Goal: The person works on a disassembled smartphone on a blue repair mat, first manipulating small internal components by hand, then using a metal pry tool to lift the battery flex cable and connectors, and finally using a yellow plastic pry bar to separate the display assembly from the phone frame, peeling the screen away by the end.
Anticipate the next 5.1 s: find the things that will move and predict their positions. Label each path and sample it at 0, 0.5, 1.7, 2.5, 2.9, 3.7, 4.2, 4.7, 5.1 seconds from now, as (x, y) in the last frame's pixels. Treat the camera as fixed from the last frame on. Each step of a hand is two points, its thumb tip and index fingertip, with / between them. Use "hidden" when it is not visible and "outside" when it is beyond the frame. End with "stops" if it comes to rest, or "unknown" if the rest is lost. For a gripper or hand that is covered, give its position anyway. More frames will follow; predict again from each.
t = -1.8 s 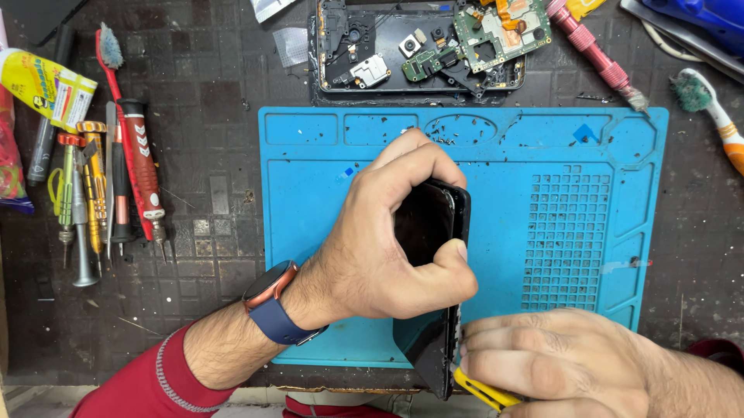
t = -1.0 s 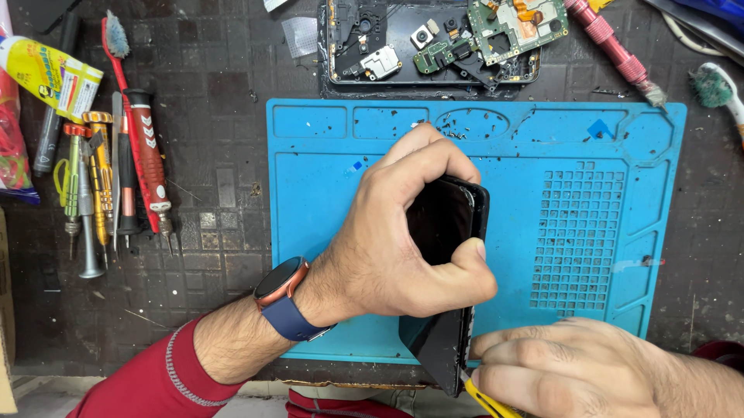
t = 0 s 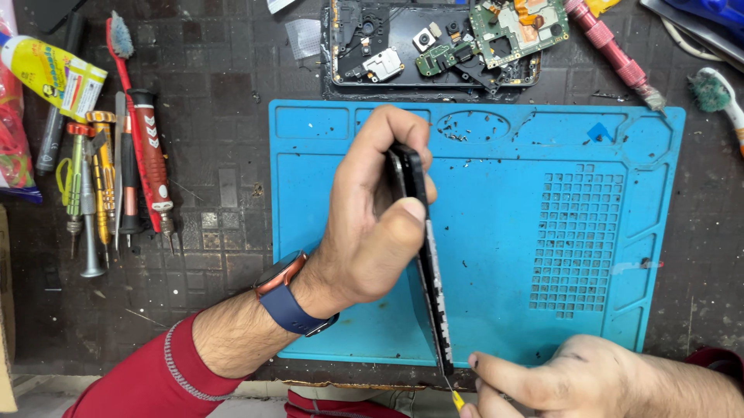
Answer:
yellow utility knife: (460, 404) (465, 407) (586, 404) (524, 397) (517, 391) (541, 301) (592, 268) (651, 230) (609, 184)
black phone frame: (429, 259) (423, 263) (457, 263) (464, 256) (462, 255) (469, 197) (486, 177) (531, 152) (531, 158)
silver-backed phone display panel: (417, 262) (411, 264) (431, 255) (438, 256) (436, 255) (404, 241) (394, 224) (411, 178) (413, 176)
left hand: (421, 210)/(421, 163) (400, 216)/(408, 168) (441, 226)/(423, 150) (455, 224)/(427, 148) (457, 218)/(423, 140) (389, 214)/(377, 161) (347, 194)/(386, 91) (372, 142)/(436, 133) (381, 128)/(448, 133)
right hand: (497, 385)/(505, 378) (514, 368)/(504, 382) (525, 393)/(546, 360) (474, 353)/(484, 327) (472, 333)/(476, 328) (507, 269)/(545, 230) (546, 255)/(543, 223) (578, 244)/(567, 205) (573, 241)/(553, 187)

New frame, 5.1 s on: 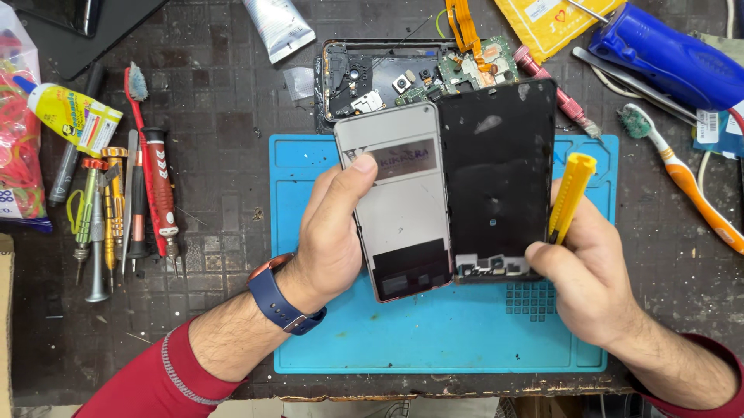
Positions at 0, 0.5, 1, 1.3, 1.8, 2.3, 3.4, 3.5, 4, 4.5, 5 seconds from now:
yellow utility knife: (567, 203) (602, 215) (634, 221) (636, 212) (644, 215) (648, 218) (633, 197) (631, 197) (629, 200) (636, 210) (639, 213)
black phone frame: (498, 182) (509, 241) (521, 252) (520, 250) (523, 250) (526, 248) (521, 243) stops
silver-backed phone display panel: (395, 201) (412, 229) (427, 241) (429, 241) (432, 241) (435, 240) (429, 231) (429, 232) (428, 239) (426, 243) (424, 244)
left hand: (366, 160)/(424, 162) (410, 195)/(435, 200) (448, 238)/(459, 196) (452, 237)/(462, 197) (453, 236)/(459, 200) (455, 233)/(464, 203) (451, 205)/(463, 180) (451, 202)/(463, 175) (457, 211)/(467, 186) (451, 217)/(462, 194) (448, 217)/(461, 196)
right hand: (541, 255)/(521, 207) (532, 238)/(523, 202) (533, 235)/(538, 228) (528, 227)/(535, 206) (532, 226)/(543, 211) (537, 225)/(550, 213) (526, 213)/(536, 207) (521, 211)/(530, 208) (519, 208)/(518, 192) (522, 217)/(524, 199) (524, 217)/(525, 212)

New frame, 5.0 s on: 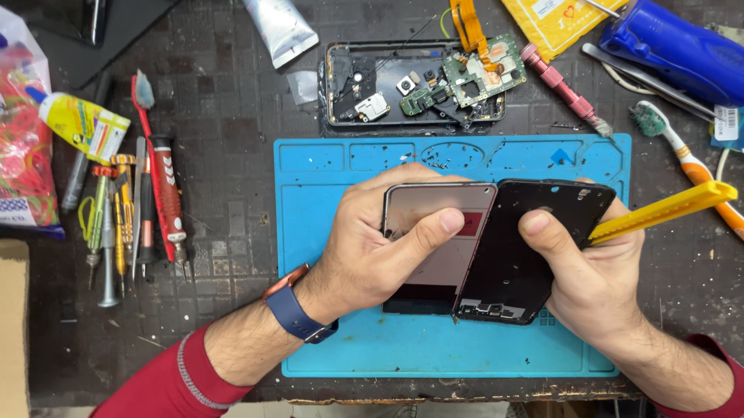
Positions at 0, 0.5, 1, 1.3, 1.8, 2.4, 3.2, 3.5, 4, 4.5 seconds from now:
yellow utility knife: (653, 214) (644, 204) (643, 199) (626, 183) (606, 140) (596, 135) (626, 128) (640, 126) (651, 125) (692, 123)
black phone frame: (528, 250) (526, 246) (524, 246) (519, 246) (518, 251) (515, 252) (533, 247) (538, 245) (544, 246) (568, 234)
silver-backed phone display panel: (431, 247) (431, 243) (429, 240) (426, 234) (426, 239) (427, 246) (448, 241) (447, 237) (433, 235) (422, 228)
left hand: (456, 220)/(469, 198) (458, 213)/(469, 199) (456, 209)/(468, 193) (464, 201)/(471, 163) (471, 205)/(473, 171) (472, 211)/(475, 177) (462, 246)/(480, 205) (458, 246)/(485, 203) (450, 241)/(468, 193) (438, 230)/(457, 177)
right hand: (534, 218)/(534, 213) (526, 209)/(524, 201) (523, 208)/(520, 197) (524, 204)/(521, 200) (508, 192)/(516, 190) (502, 190)/(517, 205) (541, 171)/(544, 178) (552, 171)/(556, 174) (560, 170)/(570, 175) (603, 158)/(601, 182)

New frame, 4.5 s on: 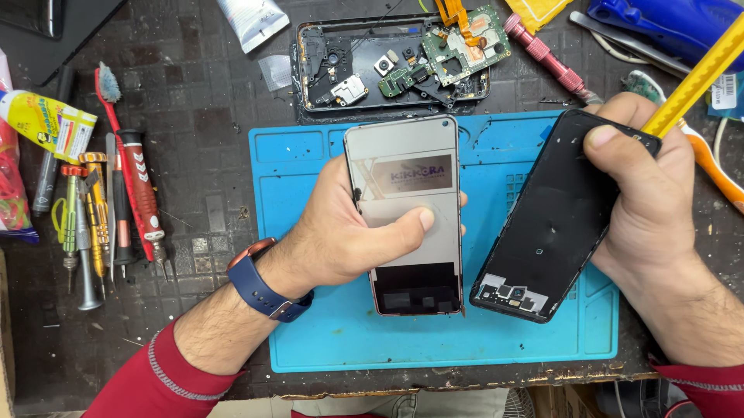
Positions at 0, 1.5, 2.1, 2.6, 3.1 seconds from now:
yellow utility knife: (686, 93) (709, 83) (707, 87) (687, 89) (655, 133)
black phone frame: (560, 216) (570, 190) (569, 192) (551, 218) (497, 243)
silver-backed phone display panel: (409, 216) (309, 60) outside hidden hidden
left hand: (424, 218)/(443, 161) (263, 81)/(273, 40) (311, 56)/outside (450, 215)/(450, 123) (465, 264)/(463, 233)
right hand: (595, 135)/(593, 160) (623, 119)/(624, 142) (622, 124)/(619, 140) (627, 142)/(604, 167) (599, 201)/(559, 171)

